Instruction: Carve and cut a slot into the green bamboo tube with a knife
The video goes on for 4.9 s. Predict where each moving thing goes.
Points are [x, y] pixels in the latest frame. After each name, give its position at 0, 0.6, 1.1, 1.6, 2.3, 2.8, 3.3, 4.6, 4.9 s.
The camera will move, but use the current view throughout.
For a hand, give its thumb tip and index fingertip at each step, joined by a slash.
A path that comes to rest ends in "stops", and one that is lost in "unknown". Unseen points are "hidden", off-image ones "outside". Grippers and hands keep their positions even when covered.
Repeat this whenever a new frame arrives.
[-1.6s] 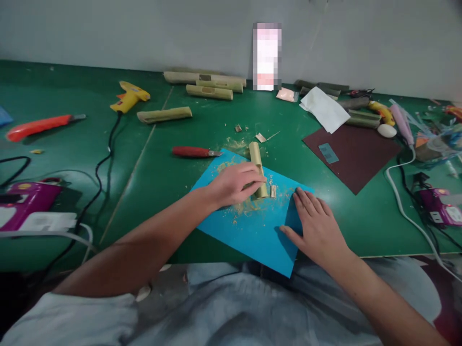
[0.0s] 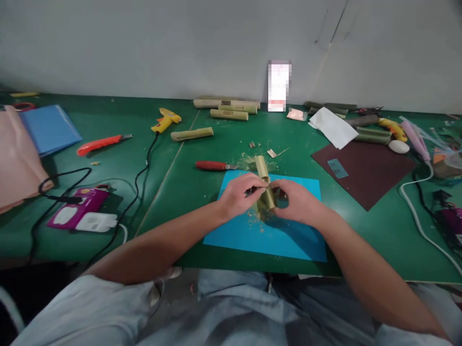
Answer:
small thin blade: [264, 186] [264, 189] [266, 190] [268, 191] [271, 205] [273, 204] [272, 199] [271, 207] [268, 193]
left hand: [266, 188]/[268, 187] [263, 191]/[268, 190] [265, 192]/[270, 190] [266, 196]/[271, 196] [269, 202]/[270, 206] [270, 202]/[273, 204] [269, 202]/[272, 204] stops

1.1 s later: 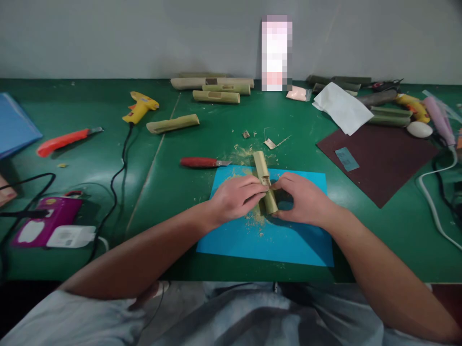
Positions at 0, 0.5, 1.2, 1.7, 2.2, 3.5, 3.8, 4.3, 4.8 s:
small thin blade: [264, 191] [267, 191] [271, 207] [273, 206] [272, 201] [271, 210] [266, 193] [268, 191] [268, 190]
left hand: [264, 193]/[269, 191] [265, 199]/[270, 196] [268, 206]/[270, 208] [270, 205]/[273, 206] [268, 205]/[272, 206] [267, 207]/[269, 210] [266, 206]/[269, 208] stops

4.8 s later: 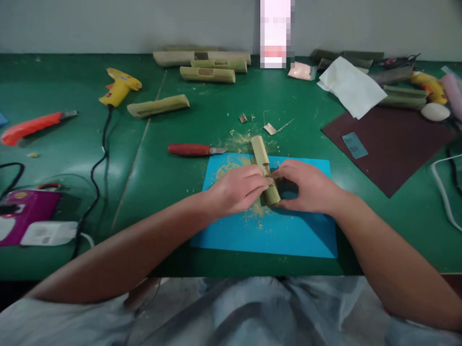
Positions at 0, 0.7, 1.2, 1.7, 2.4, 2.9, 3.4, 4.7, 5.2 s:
small thin blade: [269, 181] [269, 185] [273, 197] [273, 199] [273, 195] [269, 182] [270, 184] [274, 198] [268, 182]

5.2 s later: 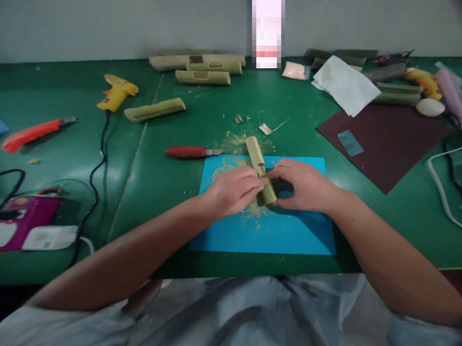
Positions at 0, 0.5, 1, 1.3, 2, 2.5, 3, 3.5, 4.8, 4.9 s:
small thin blade: [263, 182] [264, 193] [268, 199] [267, 189] [269, 195] [268, 195] [266, 192] [264, 184] [264, 178] [271, 196]

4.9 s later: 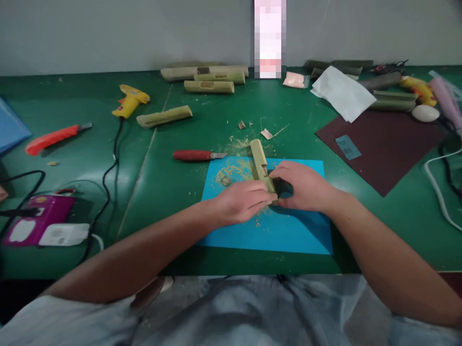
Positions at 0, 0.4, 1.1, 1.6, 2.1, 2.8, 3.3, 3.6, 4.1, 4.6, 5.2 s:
small thin blade: [273, 195] [266, 179] [265, 180] [269, 190] [272, 199] [266, 178] [269, 187] [271, 196] [271, 197] [272, 197] [265, 179]

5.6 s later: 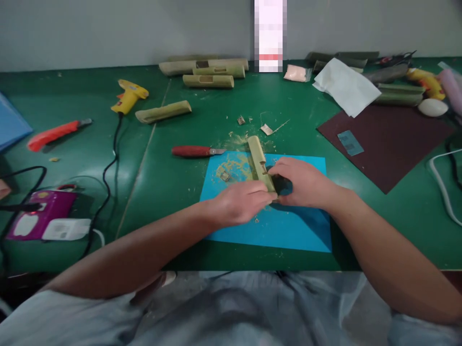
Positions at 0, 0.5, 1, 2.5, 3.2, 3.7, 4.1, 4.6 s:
small thin blade: [273, 194] [271, 192] [265, 178] [270, 189] [266, 175] [269, 188] [262, 170] [262, 171]
left hand: [266, 194]/[273, 193] [266, 194]/[272, 192] [263, 188]/[270, 187] [265, 192]/[273, 190] [264, 185]/[270, 184] [266, 192]/[273, 191] [261, 174]/[263, 172] [261, 174]/[265, 171]

